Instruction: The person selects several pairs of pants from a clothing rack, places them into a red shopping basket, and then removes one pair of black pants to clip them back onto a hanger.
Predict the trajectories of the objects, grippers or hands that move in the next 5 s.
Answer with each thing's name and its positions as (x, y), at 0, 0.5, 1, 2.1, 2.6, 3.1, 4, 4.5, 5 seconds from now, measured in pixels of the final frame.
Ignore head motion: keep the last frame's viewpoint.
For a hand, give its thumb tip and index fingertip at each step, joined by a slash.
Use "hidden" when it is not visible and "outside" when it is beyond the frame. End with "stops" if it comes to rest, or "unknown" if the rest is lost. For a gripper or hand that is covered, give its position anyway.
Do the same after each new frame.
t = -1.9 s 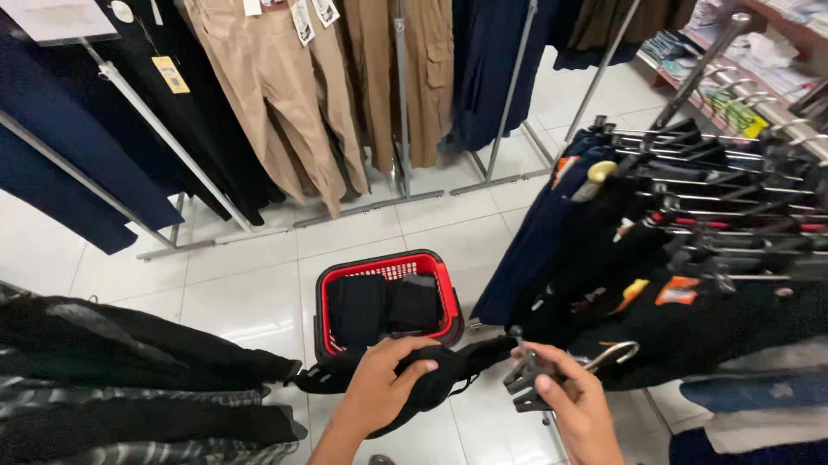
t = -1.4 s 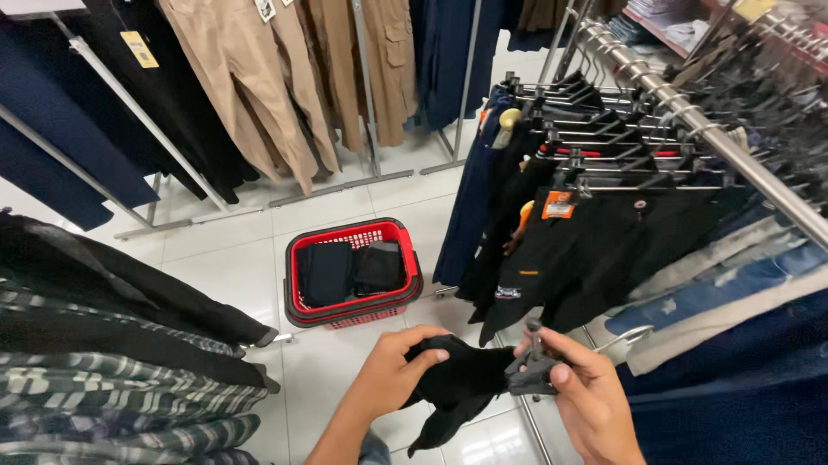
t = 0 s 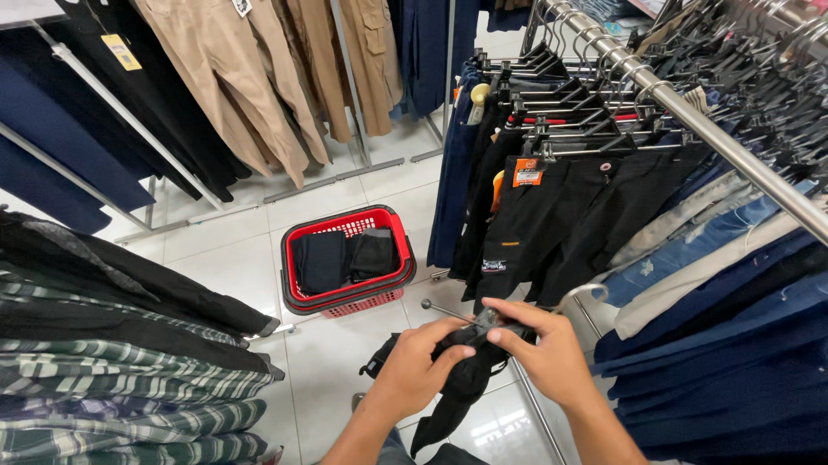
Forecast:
black cargo pants with yellow sticker: (463, 377) (459, 374) (438, 358) (446, 379) (450, 389) (463, 390) (471, 404) (463, 392) (451, 363)
metal and black clip hanger: (498, 328) (480, 340) (399, 294) (433, 320) (437, 343) (443, 340) (464, 353) (458, 338) (458, 323)
left hand: (478, 357)/(475, 327) (447, 358)/(448, 345) (358, 327)/(363, 310) (422, 357)/(390, 350) (447, 356)/(453, 337) (449, 355)/(448, 343) (475, 370)/(476, 337) (445, 358)/(413, 356) (438, 336)/(418, 326)
right hand: (490, 342)/(484, 312) (536, 311)/(507, 287) (519, 312)/(508, 317) (466, 347)/(463, 348) (457, 375)/(466, 374) (477, 372)/(471, 368) (469, 379)/(468, 363) (492, 355)/(479, 343) (481, 349)/(501, 319)

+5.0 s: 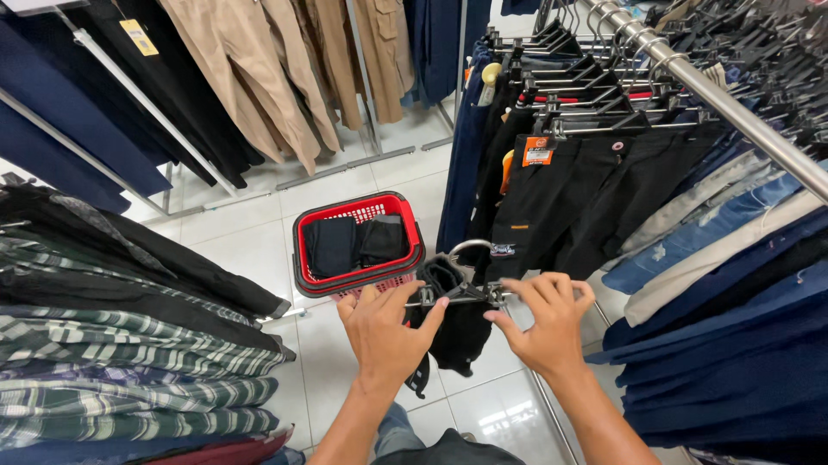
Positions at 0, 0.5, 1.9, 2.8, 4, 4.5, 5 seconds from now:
black cargo pants with yellow sticker: (455, 333) (464, 329) (470, 342) (489, 373) (468, 380) (473, 390) (471, 383)
metal and black clip hanger: (463, 294) (468, 296) (464, 304) (483, 321) (464, 335) (468, 346) (472, 342)
left hand: (443, 306)/(424, 296) (445, 307)/(429, 293) (430, 320)/(422, 301) (416, 390)/(420, 353) (358, 349)/(368, 327) (331, 329)/(384, 341) (367, 301)/(394, 333)
right hand: (486, 320)/(506, 293) (500, 304)/(518, 298) (519, 308)/(520, 297) (610, 324)/(539, 305) (662, 270)/(527, 300) (594, 285)/(526, 313) (603, 275)/(559, 311)

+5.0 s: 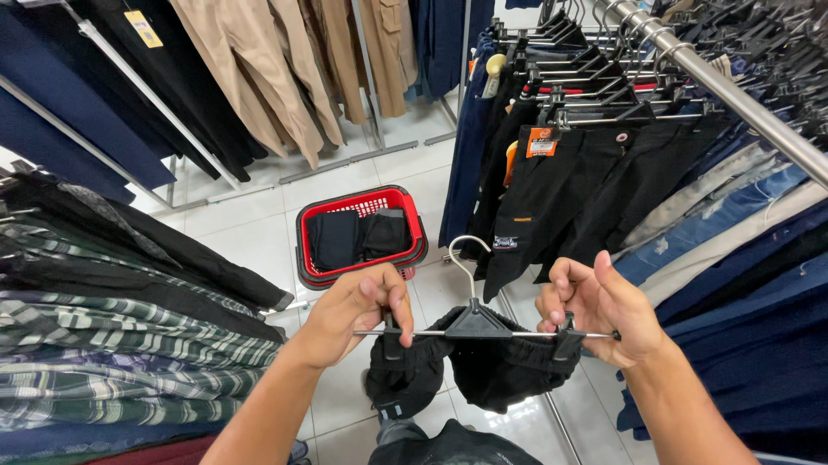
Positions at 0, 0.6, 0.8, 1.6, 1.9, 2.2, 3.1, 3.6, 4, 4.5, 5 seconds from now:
black cargo pants with yellow sticker: (476, 364) (475, 359) (473, 354) (476, 351) (477, 353) (502, 353) (491, 338) (508, 326) (517, 305) (564, 240) (569, 163)
metal and black clip hanger: (477, 324) (476, 318) (472, 310) (477, 310) (474, 315) (467, 317) (462, 288) (506, 273) (533, 252) (613, 181) (648, 111)
left hand: (375, 281)/(401, 315) (371, 273)/(386, 315) (365, 274)/(382, 310) (391, 273)/(394, 319) (420, 324)/(418, 297) (460, 337)/(451, 327) (452, 306)/(441, 299) (426, 304)/(430, 282) (457, 273)/(460, 255) (549, 192)/(556, 181) (579, 139)/(592, 127)
right hand: (607, 260)/(563, 295) (600, 246)/(568, 280) (607, 247)/(570, 273) (588, 247)/(563, 274) (577, 262)/(562, 281) (561, 279)/(548, 282) (534, 307)/(529, 291) (579, 293)/(570, 276) (606, 279)/(599, 262) (677, 224)/(682, 205) (704, 226)/(727, 239)

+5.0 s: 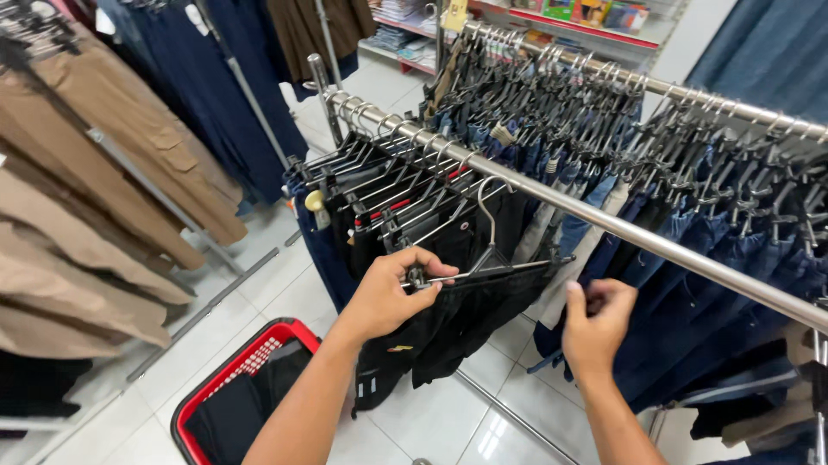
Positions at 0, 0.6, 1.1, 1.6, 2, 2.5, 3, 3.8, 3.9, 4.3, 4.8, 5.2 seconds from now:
black cargo pants with yellow sticker: (446, 323) (454, 298) (468, 287) (468, 288) (465, 289) (450, 306) (446, 319) (457, 322) (454, 329) (471, 332) (458, 324) (454, 329)
metal and black clip hanger: (492, 264) (483, 226) (482, 218) (491, 222) (488, 222) (483, 229) (483, 233) (492, 229) (496, 237) (511, 239) (506, 231) (504, 234)
left hand: (442, 293)/(447, 276) (456, 259)/(453, 248) (450, 269)/(447, 241) (449, 270)/(450, 238) (446, 308)/(410, 291) (422, 327)/(426, 318) (397, 329)/(397, 333) (414, 329)/(408, 347) (417, 331)/(412, 348) (425, 357)/(427, 371) (405, 344)/(414, 352) (398, 351)/(408, 360)
right hand: (574, 289)/(596, 293) (614, 242)/(630, 230) (619, 239)/(629, 229) (620, 236)/(630, 228) (622, 237)/(630, 226) (519, 319)/(513, 321) (474, 310)/(471, 315) (498, 324)/(497, 343) (501, 324)/(496, 344) (492, 356)/(487, 360) (495, 349)/(487, 359) (482, 375)/(468, 382)

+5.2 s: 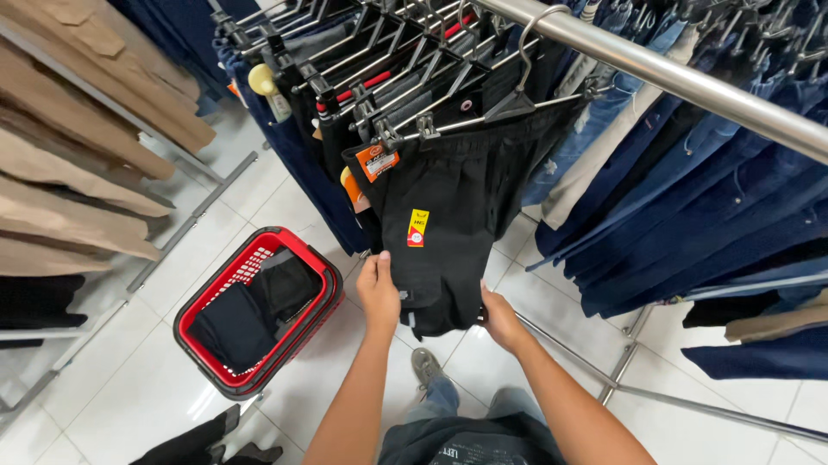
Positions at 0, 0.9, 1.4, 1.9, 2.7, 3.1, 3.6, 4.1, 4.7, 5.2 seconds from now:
black cargo pants with yellow sticker: (446, 232) (460, 275) (467, 276) (473, 280) (476, 282) (481, 288) (478, 291) (477, 311) (502, 350) (497, 377)
metal and black clip hanger: (511, 108) (527, 129) (530, 141) (541, 146) (530, 141) (542, 153) (541, 148) (550, 187) (523, 267) hidden
left hand: (383, 260)/(395, 269) (427, 351)/(431, 343) (434, 367)/(435, 364) (431, 356)/(437, 353) (455, 382)/(466, 387) (445, 371)/(451, 365) (471, 406)/(468, 396) (454, 427)/(459, 418) outside outside
right hand: (478, 280)/(462, 287) (511, 337)/(498, 338) (506, 351)/(503, 347) (531, 333)/(508, 340) (540, 359)/(536, 364) (535, 374)/(525, 380) (538, 385)/(534, 398) (547, 411)/(528, 411) outside outside

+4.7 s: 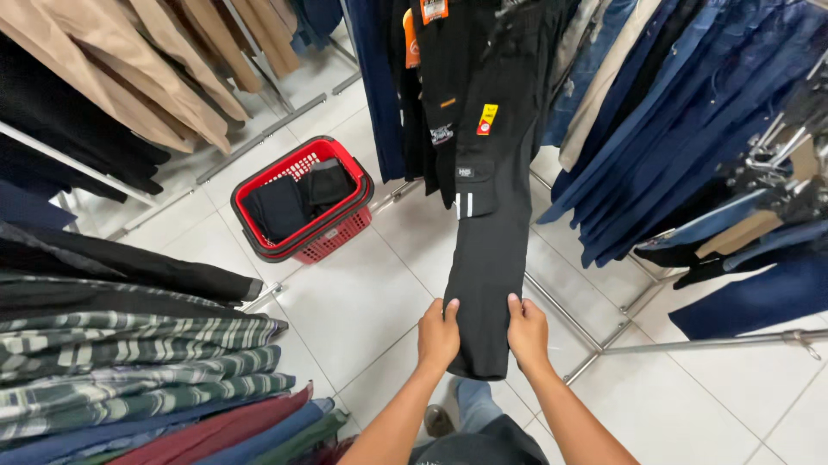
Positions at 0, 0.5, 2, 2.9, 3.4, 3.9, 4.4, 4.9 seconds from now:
black cargo pants with yellow sticker: (498, 174) (489, 178) (485, 175) (430, 147) (436, 139) (503, 123) (569, 125) (565, 155)
metal and black clip hanger: (517, 6) hidden outside (532, 9) (539, 47) (553, 19) outside (546, 74)
left hand: (453, 307)/(455, 319) (440, 326)/(447, 335) (442, 349)/(443, 344) (288, 303)/(283, 310) (293, 298)/(286, 301) unknown
right hand: (512, 301)/(508, 322) (501, 321)/(496, 337) (493, 340)/(492, 349) (511, 198)/(520, 193) (521, 135)/(524, 125) (568, 178)/(562, 186) (598, 175)/(586, 183) (599, 192)/(594, 197)

